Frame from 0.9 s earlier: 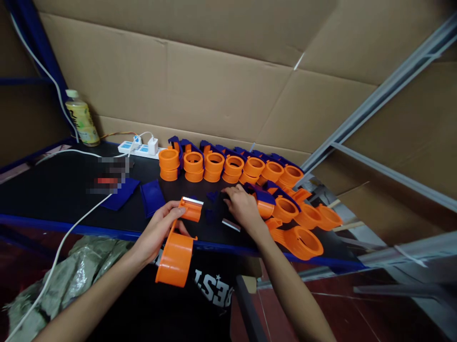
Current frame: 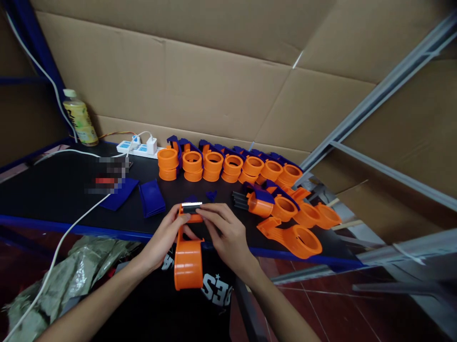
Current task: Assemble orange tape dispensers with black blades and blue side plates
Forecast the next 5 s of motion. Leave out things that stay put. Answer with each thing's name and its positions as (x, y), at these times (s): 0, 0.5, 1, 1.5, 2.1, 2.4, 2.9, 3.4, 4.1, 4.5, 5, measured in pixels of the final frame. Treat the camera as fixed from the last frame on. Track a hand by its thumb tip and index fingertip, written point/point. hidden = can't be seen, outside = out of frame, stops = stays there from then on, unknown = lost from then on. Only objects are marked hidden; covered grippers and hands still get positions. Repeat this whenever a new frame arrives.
orange tape dispenser body: (189, 255) (186, 254) (184, 255) (176, 251) (176, 256) (177, 260) (176, 260) (177, 252) (180, 260) (179, 262) (179, 264)
serrated metal blade: (191, 203) (186, 201) (183, 201) (179, 196) (180, 203) (182, 204) hidden hidden (179, 204) (181, 205) (183, 207)
black roller: (191, 210) (188, 207) (184, 208) (180, 202) (187, 208) (189, 211) (188, 209) (182, 203) (186, 209) (188, 208) (188, 213)
small blue side plate: hidden hidden hidden hidden (206, 217) (204, 217) (203, 218) (196, 215) (197, 209) (201, 211) (196, 216)
left hand: (192, 213)/(192, 210) (187, 206)/(187, 209) (187, 207)/(186, 204) (175, 197)/(185, 206) (186, 204)/(190, 208) (189, 207)/(190, 209) (188, 203)/(193, 207) (181, 200)/(190, 202) (186, 204)/(189, 203) (186, 204)/(191, 205) (190, 210)/(190, 211)
right hand: (207, 219)/(196, 212) (210, 231)/(191, 232) (210, 233)/(190, 235) (215, 221)/(204, 212) (211, 214)/(208, 215) (210, 215)/(205, 214) (211, 220)/(202, 214) (196, 223)/(196, 194) (202, 216)/(193, 200) (202, 219)/(199, 201) (198, 225)/(194, 210)

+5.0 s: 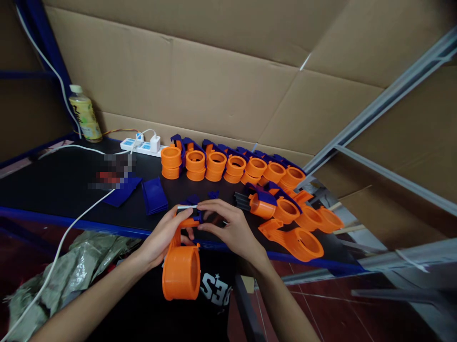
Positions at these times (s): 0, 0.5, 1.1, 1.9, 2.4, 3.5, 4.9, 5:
orange tape dispenser body: (181, 262) (181, 267) (189, 268) (162, 281) (166, 279) (163, 270) (180, 230) (180, 232)
serrated metal blade: (186, 206) (187, 206) (186, 201) (163, 205) hidden hidden hidden hidden
black roller: (191, 212) (187, 214) (188, 210) (165, 215) (176, 207) hidden hidden hidden
small blue side plate: (199, 216) (200, 219) (201, 214) (181, 222) (185, 219) hidden hidden hidden
large blue cover plate: (124, 191) (124, 191) (124, 191) (123, 191) (121, 190) (130, 170) (174, 199) (174, 200)
left hand: (193, 209)/(193, 210) (196, 221)/(194, 212) (179, 222)/(195, 202) (145, 222)/(184, 205) (155, 200)/(191, 205) (155, 197)/(186, 194) (163, 194)/(162, 184) (161, 195)/(162, 186)
right hand: (201, 225)/(197, 210) (204, 228)/(198, 211) (217, 212)/(208, 206) (147, 174)/(142, 176) (143, 174)/(140, 176) (132, 135)/(124, 137) (187, 214)/(177, 192) (186, 216)/(177, 194)

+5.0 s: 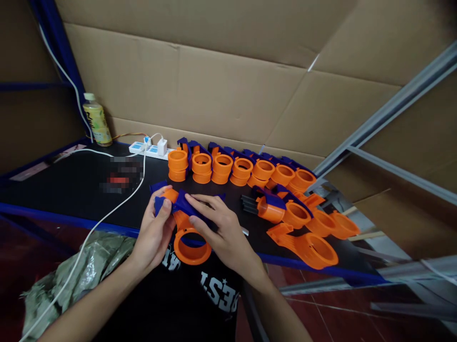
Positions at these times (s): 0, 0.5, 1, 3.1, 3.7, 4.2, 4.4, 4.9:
orange tape dispenser body: (188, 235) (189, 234) (187, 233) hidden (319, 193) stops
orange tape dispenser body: (342, 224) (342, 224) (342, 224) (342, 224) (342, 224) (322, 229) (312, 231) (276, 238)
large blue cover plate: (183, 203) (185, 208) (209, 245) hidden hidden hidden hidden hidden
left hand: (170, 198)/(170, 189) (176, 204)/(171, 189) (195, 262)/(188, 204) (212, 239)/(232, 253) (213, 234)/(233, 252) (211, 234)/(227, 246) (212, 234)/(227, 245) (218, 257)/(224, 219)
right hand: (194, 219)/(185, 197) (195, 223)/(188, 201) (203, 233)/(206, 224) unknown

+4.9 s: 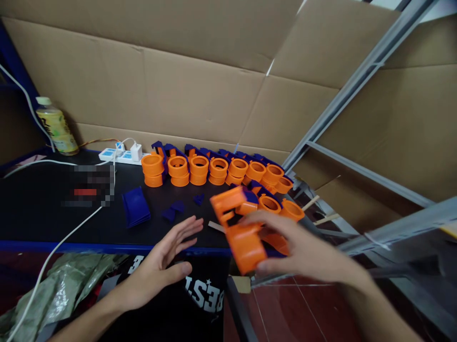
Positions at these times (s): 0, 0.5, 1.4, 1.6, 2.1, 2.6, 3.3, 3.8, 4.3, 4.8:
orange tape dispenser body: (241, 233) (153, 261) (171, 277) (169, 283) (165, 289) (159, 281) (172, 273) (160, 264) (153, 258) (162, 261)
serrated metal blade: hidden (215, 226) (190, 221) (185, 224) (190, 227) (184, 221) (175, 216) (170, 208) (157, 202) (166, 207)
black roller: hidden hidden hidden hidden hidden (224, 198) (179, 223) (170, 215) (160, 208) (167, 213)
small blue side plate: (179, 206) (179, 206) (179, 206) (179, 206) (179, 206) (179, 206) (179, 206) (179, 206) (179, 206) (191, 201)
left hand: (189, 260)/(196, 220) (156, 210)/(169, 208) (189, 232)/(191, 226) (190, 233)/(193, 229) (190, 232)/(193, 231) (184, 225)/(187, 225) (182, 225)/(183, 220) (171, 214)/(168, 215) (157, 206)/(163, 208) (171, 212)/(171, 211)
right hand: (259, 262)/(244, 223) (217, 229)/(213, 221) (200, 224)/(196, 225) (192, 227)/(188, 227) (188, 209)/(183, 203) (229, 209)/(223, 206) (188, 225)/(180, 215) (200, 219)/(185, 212) (184, 213)/(171, 203) (193, 200)/(188, 195)

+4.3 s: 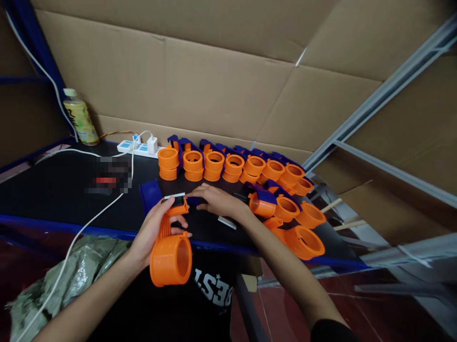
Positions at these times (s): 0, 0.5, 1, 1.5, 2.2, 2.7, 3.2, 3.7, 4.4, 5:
orange tape dispenser body: (171, 250) (179, 254) (182, 260) (182, 261) (178, 262) (178, 260) (178, 261) (176, 266) (190, 251) (159, 288)
serrated metal blade: (174, 196) (183, 201) (184, 203) (181, 204) (184, 205) (182, 204) (184, 206) (185, 206) (175, 200) hidden
black roller: (177, 201) (183, 206) (184, 209) (182, 210) (186, 211) (185, 210) (186, 210) (184, 214) (179, 206) (189, 222)
small blue side plate: (193, 200) (208, 197) (197, 207) (198, 214) (202, 207) (196, 211) (196, 215) (195, 219) (191, 208) (192, 233)
left hand: (175, 199)/(179, 202) (188, 207)/(187, 205) (191, 211)/(188, 208) (191, 212)/(189, 206) (188, 210)/(191, 210) (187, 202)/(190, 203) (190, 211)/(190, 210) (190, 217)/(190, 212) (175, 217)/(181, 199) (165, 210)/(203, 217)
right hand: (198, 208)/(185, 198) (210, 196)/(204, 191) (193, 213)/(199, 203) (195, 221)/(194, 207) (202, 217)/(199, 195) (200, 224)/(195, 198) (202, 223)/(195, 205) (201, 227)/(194, 207) (209, 210)/(194, 200) (156, 190)/(162, 192)

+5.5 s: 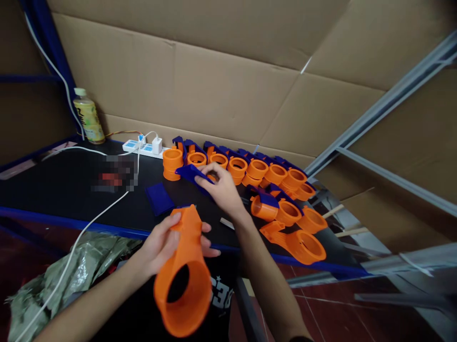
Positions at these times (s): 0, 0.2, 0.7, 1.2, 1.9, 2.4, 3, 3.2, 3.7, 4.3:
orange tape dispenser body: (183, 277) (181, 248) (201, 230) (204, 232) (194, 242) (196, 246) (193, 224) (209, 231) (346, 170) (316, 180)
serrated metal blade: hidden hidden hidden hidden (180, 240) (183, 244) (157, 207) hidden hidden hidden
serrated metal blade: hidden hidden hidden hidden (180, 240) (183, 244) (157, 207) hidden hidden hidden
large blue cover plate: (195, 174) (215, 195) (200, 210) (204, 213) (217, 245) (216, 249) (195, 211) (202, 213) (345, 155) (311, 168)
left hand: (181, 208)/(200, 216) (168, 194)/(192, 200) (183, 203)/(185, 193) (188, 210)/(186, 198) (206, 269)/(197, 220) (205, 275)/(202, 224) (183, 216)/(171, 197) (185, 214)/(182, 203) (205, 233)/(215, 225) (210, 239)/(222, 238)
right hand: (196, 174)/(202, 174) (213, 196)/(217, 192) (200, 220)/(195, 198) (204, 221)/(199, 201) (210, 232)/(216, 222) (214, 235)/(219, 232) (202, 258)/(206, 220) (220, 254)/(219, 223) (334, 173)/(351, 165) (311, 181)/(319, 174)

